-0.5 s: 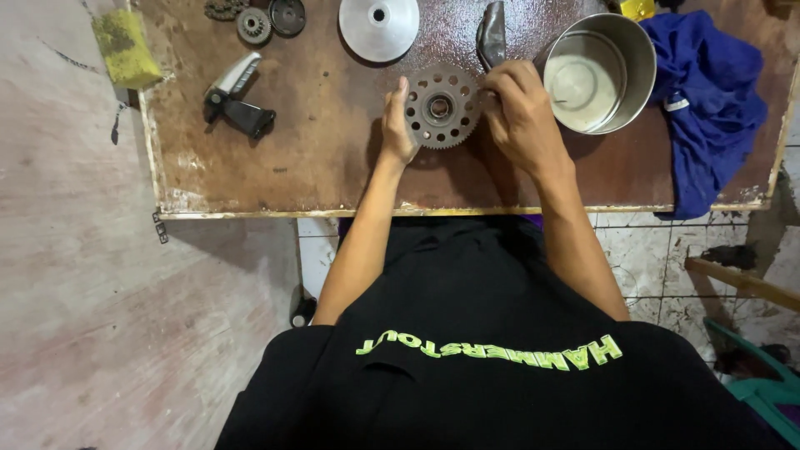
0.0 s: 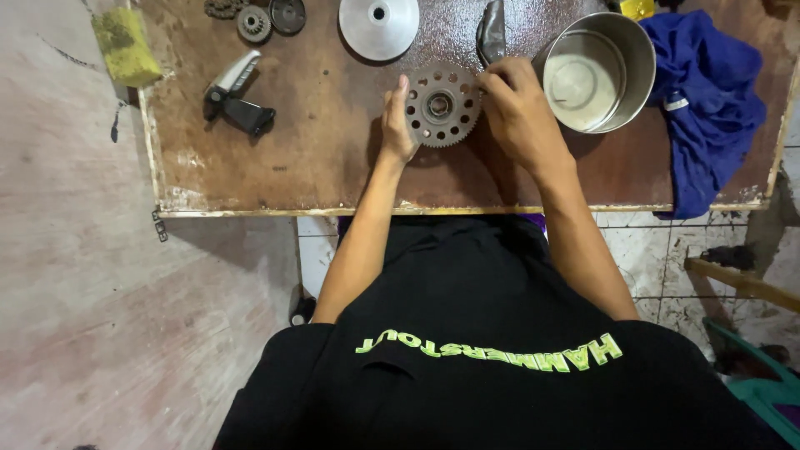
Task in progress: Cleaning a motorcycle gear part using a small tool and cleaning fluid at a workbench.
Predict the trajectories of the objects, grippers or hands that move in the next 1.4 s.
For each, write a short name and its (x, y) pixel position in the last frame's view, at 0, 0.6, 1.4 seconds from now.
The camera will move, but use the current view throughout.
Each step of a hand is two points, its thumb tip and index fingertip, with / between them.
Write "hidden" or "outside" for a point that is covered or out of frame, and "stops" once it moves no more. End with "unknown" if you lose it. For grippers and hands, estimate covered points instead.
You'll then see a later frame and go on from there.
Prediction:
perforated metal gear: (441, 105) (446, 103) (443, 78)
left hand: (398, 81)/(423, 81) (407, 84)/(427, 80) (403, 75)/(428, 58)
right hand: (483, 99)/(484, 83) (495, 88)/(490, 77) (628, 54)/(628, 35)

